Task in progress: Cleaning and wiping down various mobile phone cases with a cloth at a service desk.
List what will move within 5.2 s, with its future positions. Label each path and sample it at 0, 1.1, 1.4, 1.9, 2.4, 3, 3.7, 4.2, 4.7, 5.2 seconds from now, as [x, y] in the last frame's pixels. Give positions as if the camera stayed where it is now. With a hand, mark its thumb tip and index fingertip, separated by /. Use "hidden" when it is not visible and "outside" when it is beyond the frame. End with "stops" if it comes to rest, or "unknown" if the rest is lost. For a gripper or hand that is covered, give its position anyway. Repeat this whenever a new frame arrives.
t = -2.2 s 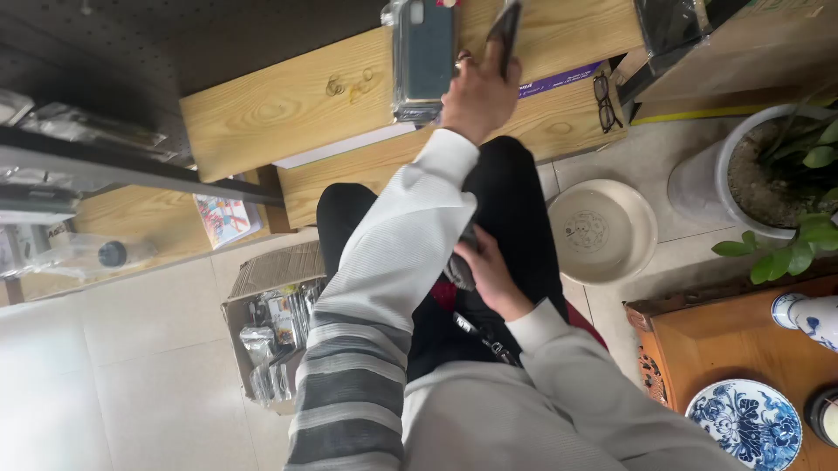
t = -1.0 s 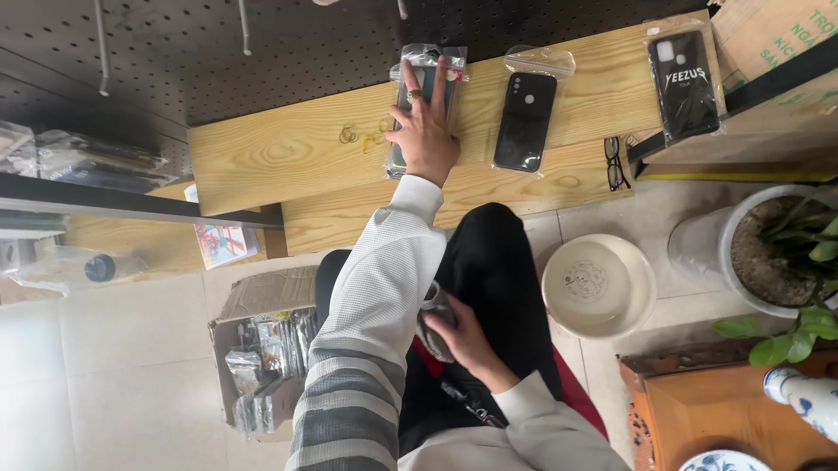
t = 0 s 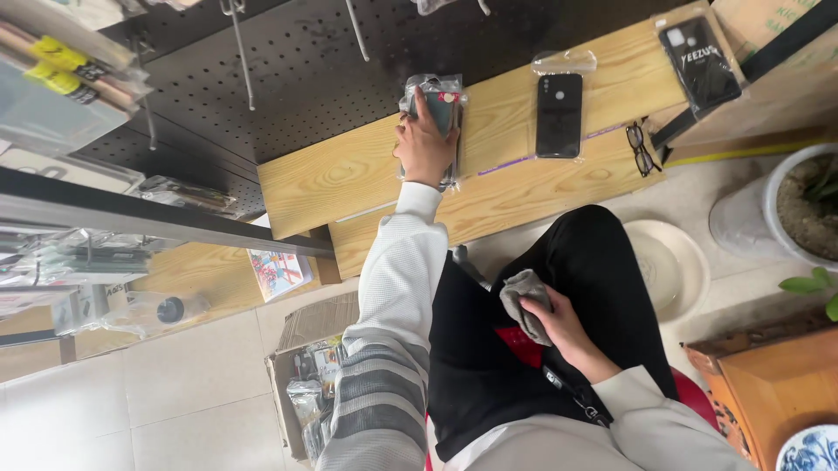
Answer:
dark green phone case in clear bag: [433, 123] [481, 299] [492, 300] [498, 304] [480, 305] [476, 309] [496, 297] [477, 299] [471, 305] [505, 310]
grey cleaning cloth: [526, 302] [535, 281] [555, 268] [507, 291] [494, 308] [491, 314] [495, 293] [484, 313] [485, 307] [517, 279]
left hand: [451, 133]/[412, 87] [463, 274]/[456, 253] [464, 272]/[453, 249] [472, 276]/[478, 255] [446, 274]/[471, 262] [444, 272]/[469, 255] [460, 265]/[487, 255] [440, 268]/[459, 249] [443, 268]/[462, 255] [478, 274]/[492, 264]
right hand: [525, 303]/[516, 290] [523, 280]/[528, 256] [541, 266]/[552, 249] [513, 289]/[491, 284] [486, 320]/[478, 307] [490, 327]/[479, 315] [499, 305]/[488, 298] [490, 323]/[477, 318] [497, 315]/[483, 310] [518, 288]/[507, 280]

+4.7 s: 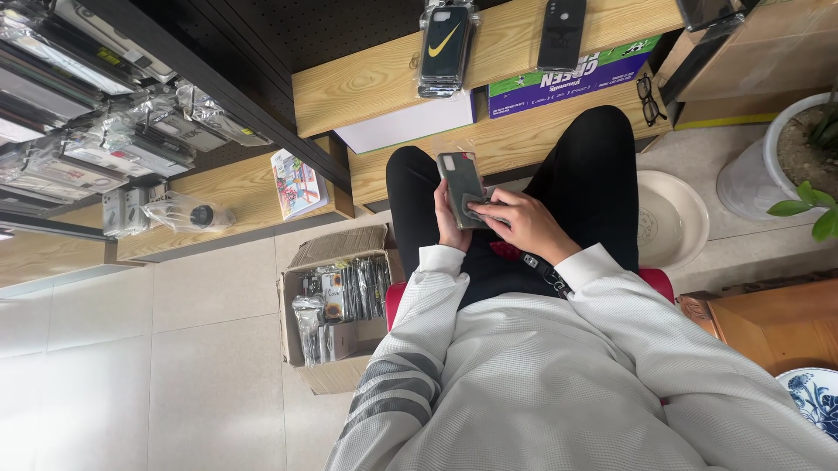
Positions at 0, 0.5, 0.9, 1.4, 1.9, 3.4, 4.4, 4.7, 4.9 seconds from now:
dark green phone case in clear bag: [462, 190] [493, 199] [496, 200] [485, 192] [474, 189] [468, 187] [483, 198] [484, 195] [474, 184]
grey cleaning cloth: [478, 208] [508, 176] [510, 175] [506, 174] [497, 175] [468, 210] [490, 188] stops
left hand: [442, 177]/[461, 170] [474, 185]/[489, 183] [483, 188]/[492, 179] [462, 179]/[478, 174] [446, 177]/[467, 175] [443, 175]/[477, 171] [474, 190]/[485, 188] [478, 187]/[485, 170] [471, 178]/[459, 173]
right hand: [488, 217]/[476, 211] [508, 186]/[498, 176] [510, 181]/[502, 169] [508, 186]/[499, 174] [504, 190]/[493, 180] [481, 220]/[468, 220] [497, 197]/[480, 188] stops

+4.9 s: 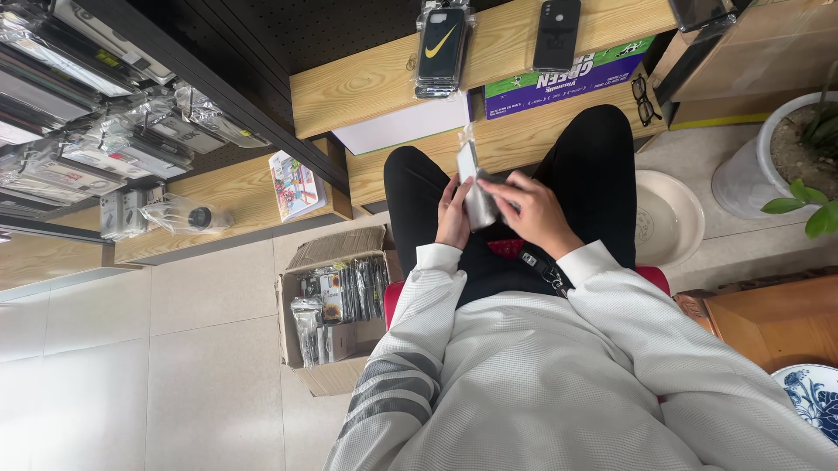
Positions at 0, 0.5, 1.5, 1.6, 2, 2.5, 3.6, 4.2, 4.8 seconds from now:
dark green phone case in clear bag: [474, 184] [469, 181] [499, 192] [501, 193] [504, 195] [492, 188] stops
grey cleaning cloth: [490, 183] [492, 189] [520, 155] [521, 154] [523, 153] [491, 203] [508, 174] [510, 174] [492, 192]
left hand: [471, 179]/[459, 174] [465, 179]/[462, 174] [499, 191]/[497, 187] [503, 192]/[503, 190] [512, 196]/[510, 186] [457, 177]/[483, 173] [459, 176]/[487, 172] [456, 176]/[481, 172] [472, 177]/[490, 176]
right hand: [497, 198]/[481, 188] [503, 199]/[487, 194] [525, 175]/[511, 159] [526, 175]/[511, 158] [526, 173]/[511, 156] [501, 205]/[486, 202] [515, 190]/[499, 181] [518, 187]/[499, 178] [500, 195]/[483, 190]

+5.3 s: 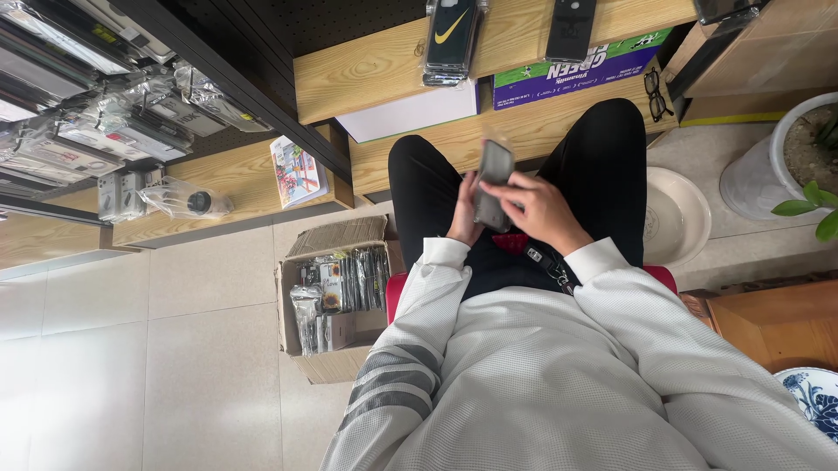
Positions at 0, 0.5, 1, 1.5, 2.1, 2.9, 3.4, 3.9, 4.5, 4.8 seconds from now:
dark green phone case in clear bag: [494, 186] [455, 177] [477, 173] [533, 189] [492, 165] [574, 34] [568, 23] stops
grey cleaning cloth: [491, 196] [490, 199] [502, 182] [520, 185] [539, 188] [586, 103] [589, 77] [616, 52] [544, 153] [542, 151]
left hand: [468, 172]/[486, 171] [432, 171]/[453, 161] [450, 169]/[471, 164] [476, 167]/[509, 159] [477, 166]/[458, 145] [463, 159]/[466, 152] [470, 163]/[475, 156] [464, 144]/[462, 141] [462, 74]/[433, 58] [458, 67]/[416, 47]
right hand: [504, 198]/[484, 193] [497, 211]/[481, 211] [510, 194]/[492, 192] [531, 176]/[520, 165] [530, 158]/[526, 161] [576, 63]/[580, 71] [573, 46]/[583, 58] [596, 37]/[606, 52] [534, 123]/[539, 149] [534, 124]/[538, 148]

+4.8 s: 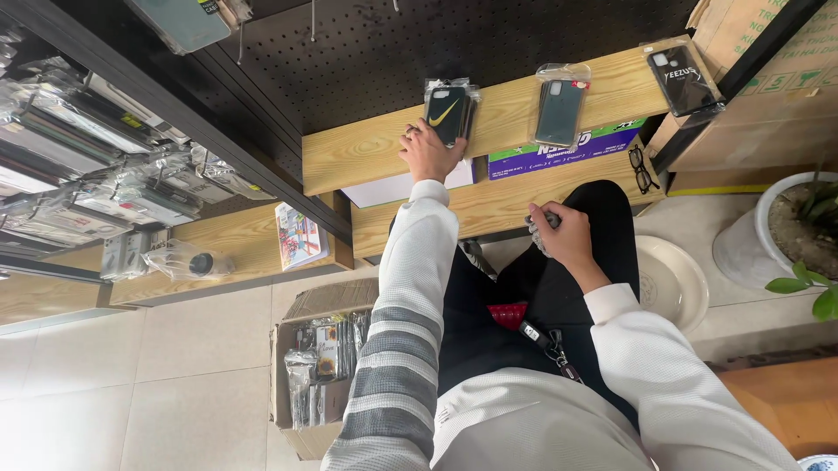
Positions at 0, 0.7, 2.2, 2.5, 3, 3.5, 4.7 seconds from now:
bagged phone case with yellow Nike swoosh: [445, 115] [463, 169] [501, 232] [517, 243] [510, 241] [514, 246] [497, 236]
grey cleaning cloth: [541, 229] [540, 233] [503, 254] [543, 227] [519, 239] stops
left hand: [460, 143]/[420, 124] [468, 202]/[453, 185] [488, 241]/[484, 230] [505, 247]/[501, 232] [485, 238]/[503, 236] [495, 242]/[509, 244] [463, 234]/[483, 235]
right hand: [533, 204]/[537, 226] [532, 207]/[533, 220] [503, 261]/[500, 259] [535, 234]/[533, 229] [511, 245]/[505, 237] stops

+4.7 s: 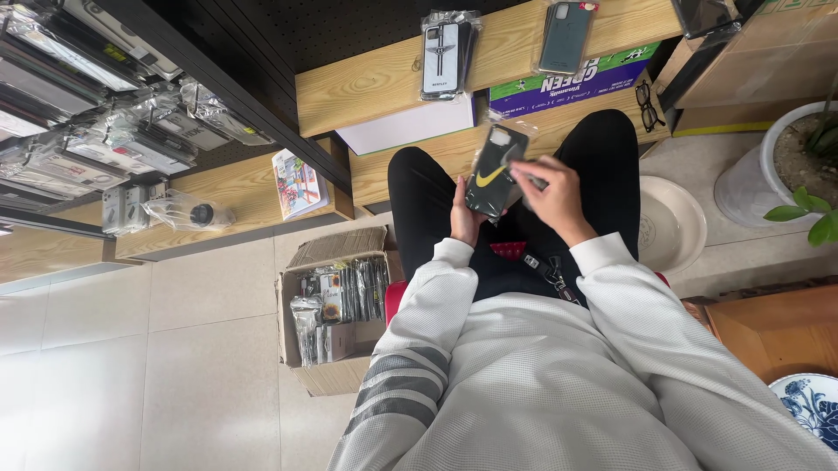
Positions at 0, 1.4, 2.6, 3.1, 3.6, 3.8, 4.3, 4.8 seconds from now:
grey cleaning cloth: [520, 165] [543, 155] [527, 173] [519, 190] [506, 187] [520, 181] [512, 181] [498, 187]
left hand: [460, 172]/[480, 174] [491, 166]/[498, 176] [464, 172]/[482, 176] [455, 173]/[476, 178] [458, 173]/[476, 174] [464, 174]/[483, 175] [473, 172]/[492, 176] [472, 172]/[489, 175]
right hand: [515, 175]/[509, 166] [535, 156]/[533, 144] [517, 170]/[514, 161] [504, 182]/[502, 174] [496, 194]/[491, 186] [509, 177]/[506, 170] [503, 181]/[498, 173] [498, 196]/[488, 188]

